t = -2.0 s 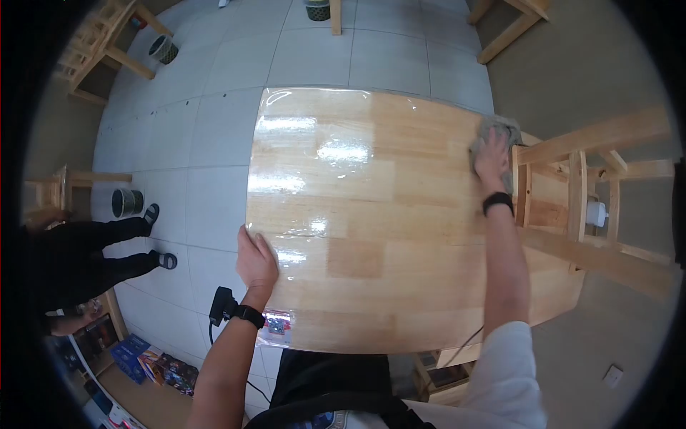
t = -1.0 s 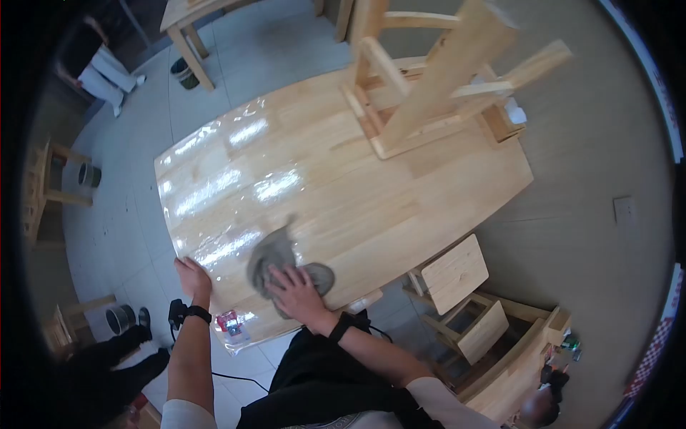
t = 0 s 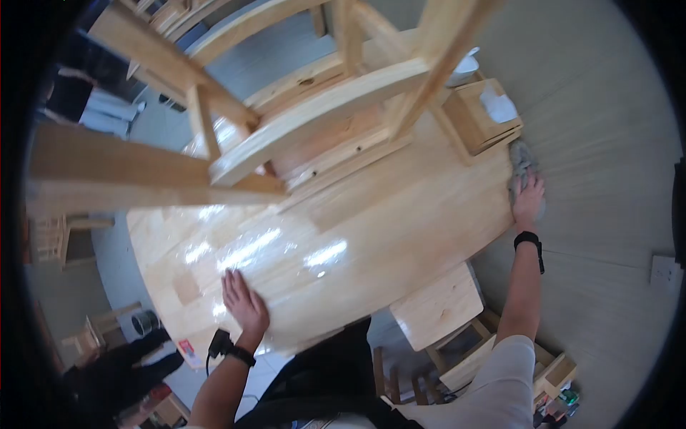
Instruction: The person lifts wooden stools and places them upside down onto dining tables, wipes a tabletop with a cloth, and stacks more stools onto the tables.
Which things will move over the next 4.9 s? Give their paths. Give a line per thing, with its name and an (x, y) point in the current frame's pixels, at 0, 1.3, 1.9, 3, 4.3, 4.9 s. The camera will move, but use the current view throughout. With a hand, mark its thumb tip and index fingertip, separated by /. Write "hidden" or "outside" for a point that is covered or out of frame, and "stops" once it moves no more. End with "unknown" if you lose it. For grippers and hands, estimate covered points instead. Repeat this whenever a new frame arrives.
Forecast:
grey-green cloth: (524, 177) (156, 185) (160, 365) outside hidden hidden
left hand: (253, 292)/(237, 272) (164, 329)/(174, 332) (172, 336)/(168, 333) (216, 397)/(225, 375) outside outside
right hand: (517, 180)/(528, 170) (164, 176)/(166, 163) (227, 356)/(213, 340) (235, 368)/(235, 356) outside outside

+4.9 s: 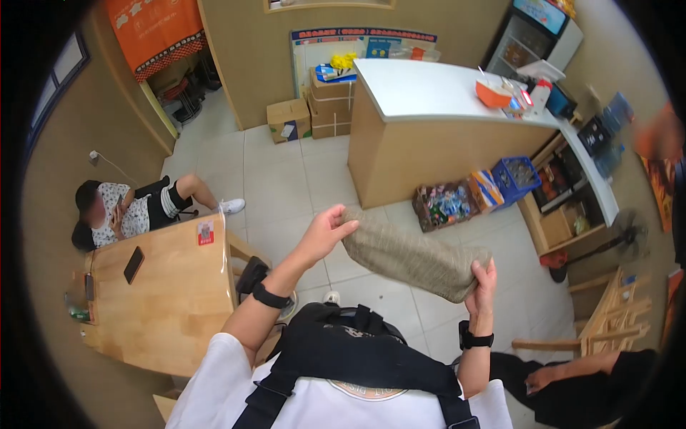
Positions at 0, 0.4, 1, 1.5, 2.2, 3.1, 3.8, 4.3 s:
grey-green cloth: (413, 257) (367, 96) (409, 50) (397, 20) (472, 62) (478, 71) hidden hidden
left hand: (356, 223)/(360, 214) (337, 154)/(338, 135) (373, 65)/(365, 65) (387, 64)/(386, 66) (463, 90)/(470, 88) (396, 228)/(393, 235) outside outside
right hand: (474, 264)/(475, 248) (440, 183)/(452, 169) (439, 87)/(445, 90) (398, 65)/(404, 66) (387, 149)/(389, 155) (283, 320)/(284, 323) (251, 366)/(244, 353) outside/(254, 426)

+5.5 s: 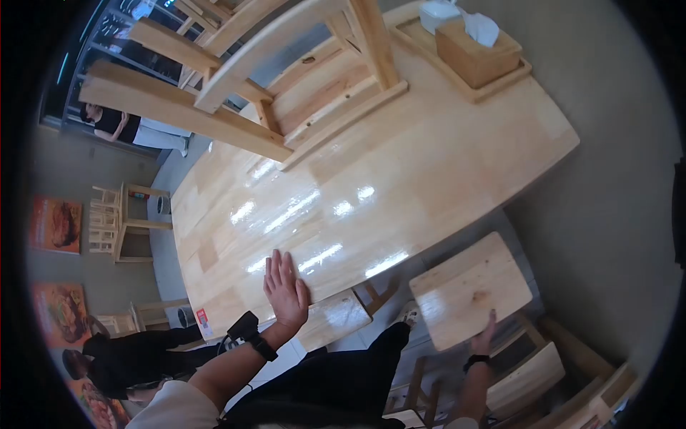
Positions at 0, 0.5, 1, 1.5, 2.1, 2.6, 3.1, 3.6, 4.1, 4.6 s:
wooden stool: (472, 292) (409, 374) outside outside (305, 123) (320, 183) stops
wooden stool: (337, 317) (337, 317) (337, 317) (337, 317) (337, 317) (337, 317) (337, 317) (328, 337) (240, 420) (198, 416)
right hand: (493, 312)/(485, 305) (431, 385)/(440, 370) outside outside (353, 264)/(345, 240) (366, 313)/(374, 302) (311, 346)/(320, 345) (316, 329)/(326, 322) outside outside

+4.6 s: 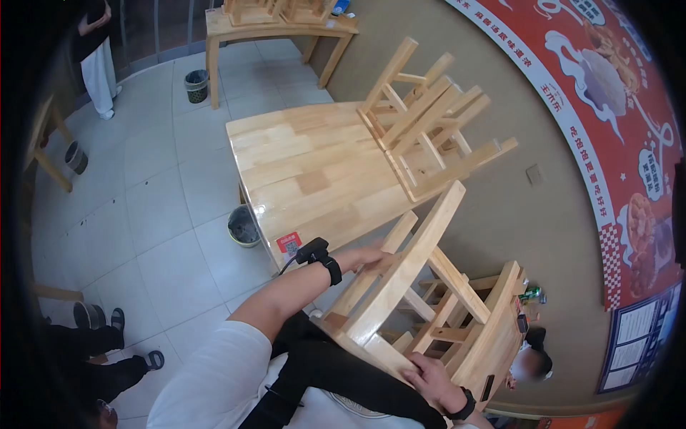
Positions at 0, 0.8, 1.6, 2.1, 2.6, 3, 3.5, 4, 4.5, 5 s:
wooden stool: (402, 300) (382, 189) (361, 167) (377, 180) stops
wooden stool: hidden hidden hidden hidden hidden (287, 160) (287, 160) (287, 160) (298, 147) (283, 126)
left hand: (396, 254)/(391, 261) (335, 173)/(331, 144) (335, 144)/(326, 124) (171, 306)/(173, 308) (160, 143)/(165, 143) (130, 190)/(129, 193) (193, 70)/(192, 71) (285, 74)/(285, 78) (301, 71)/(297, 73) (311, 78)/(309, 81)
right hand: (402, 372)/(406, 363) (385, 255)/(382, 241) (376, 214)/(378, 207) (303, 221)/(315, 211) (325, 215)/(332, 214) (253, 135)/(253, 133) (246, 117)/(253, 122) (274, 98)/(277, 102) (297, 150)/(298, 155) (275, 126)/(275, 132)

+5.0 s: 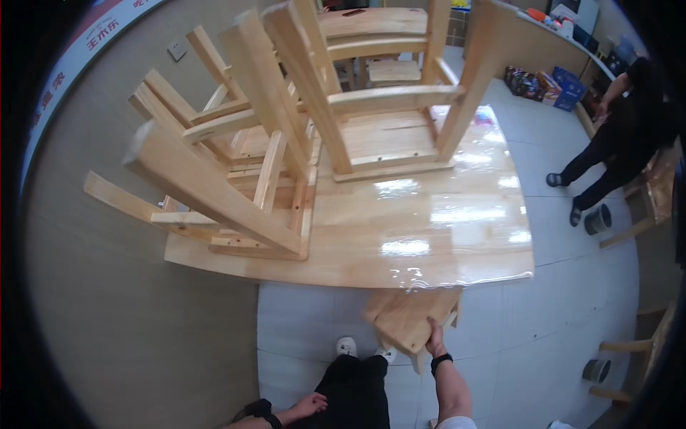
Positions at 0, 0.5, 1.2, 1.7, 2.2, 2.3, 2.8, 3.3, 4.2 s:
wooden stool: (414, 320) (486, 421) (562, 427) (453, 221) (381, 204) (416, 208) hidden hidden (409, 212)
left hand: (324, 402)/(327, 399) (445, 338)/(444, 321) unknown
right hand: (430, 319)/(426, 315) outside outside (446, 328)/(454, 315) (438, 285)/(438, 276) (451, 311)/(452, 303) (558, 376)/(554, 376) (605, 287)/(603, 286) (572, 120)/(574, 122)

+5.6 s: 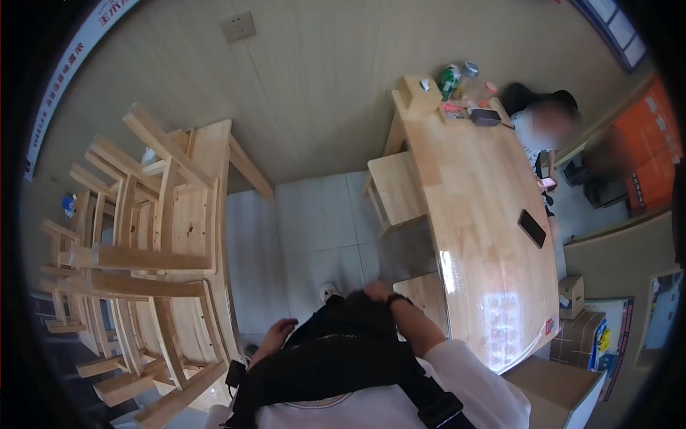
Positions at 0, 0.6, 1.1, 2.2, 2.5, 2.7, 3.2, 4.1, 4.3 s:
wooden stool: (397, 191) (400, 197) (387, 207) (305, 228) (330, 211) (381, 172) (498, 164) (493, 182) (495, 188)
left hand: (293, 325)/(296, 321) (301, 312)/(303, 312) (311, 248)/(313, 254) (237, 190)/(249, 192) (258, 142)/(266, 132) (321, 88)/(328, 65) (486, 107)/(503, 87) (454, 88)/(470, 90) (486, 89)/(497, 86)
right hand: (367, 295)/(369, 294) (405, 182)/(415, 180) (397, 181)/(405, 183) (305, 307)/(300, 280) (315, 316)/(318, 287) (354, 283)/(362, 261) (440, 189)/(448, 187) (442, 173)/(447, 171) (452, 149)/(459, 149)

